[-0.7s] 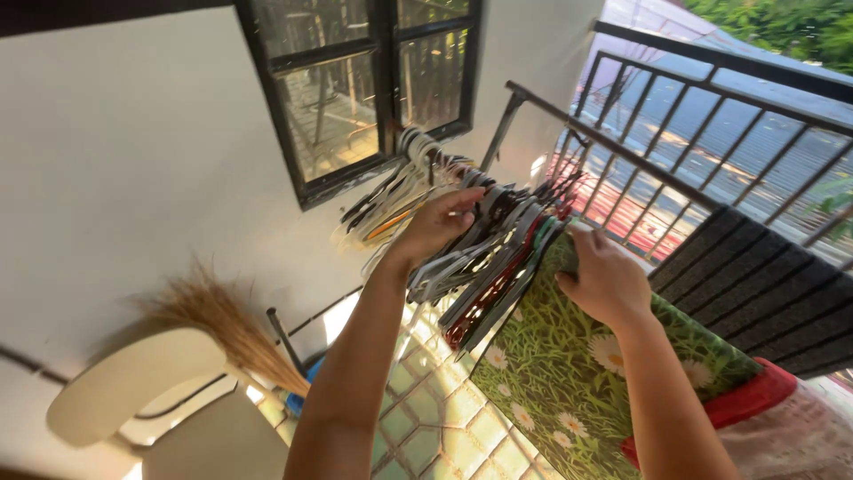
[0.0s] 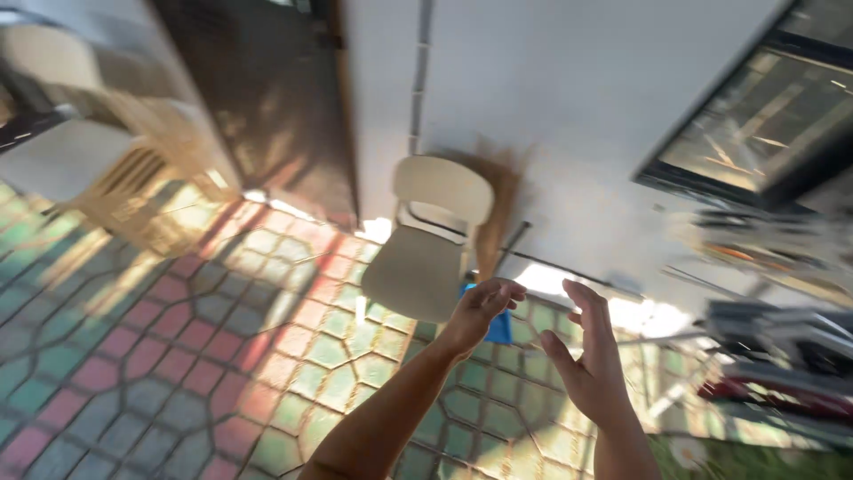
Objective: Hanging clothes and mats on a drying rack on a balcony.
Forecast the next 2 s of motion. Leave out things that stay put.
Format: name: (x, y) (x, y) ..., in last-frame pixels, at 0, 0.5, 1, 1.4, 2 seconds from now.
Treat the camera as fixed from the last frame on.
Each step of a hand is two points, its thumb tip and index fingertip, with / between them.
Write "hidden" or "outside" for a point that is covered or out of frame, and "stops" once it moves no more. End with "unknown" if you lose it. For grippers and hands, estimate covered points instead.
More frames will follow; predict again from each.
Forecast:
left hand: (510, 292)/(525, 295) (247, 288)/(262, 283) (145, 272)/(158, 266) (202, 213)/(209, 209) (269, 175)/(272, 171)
right hand: (544, 334)/(568, 286) (260, 329)/(272, 280) (218, 256)/(226, 233) (268, 129)/(290, 108) (337, 111)/(354, 92)

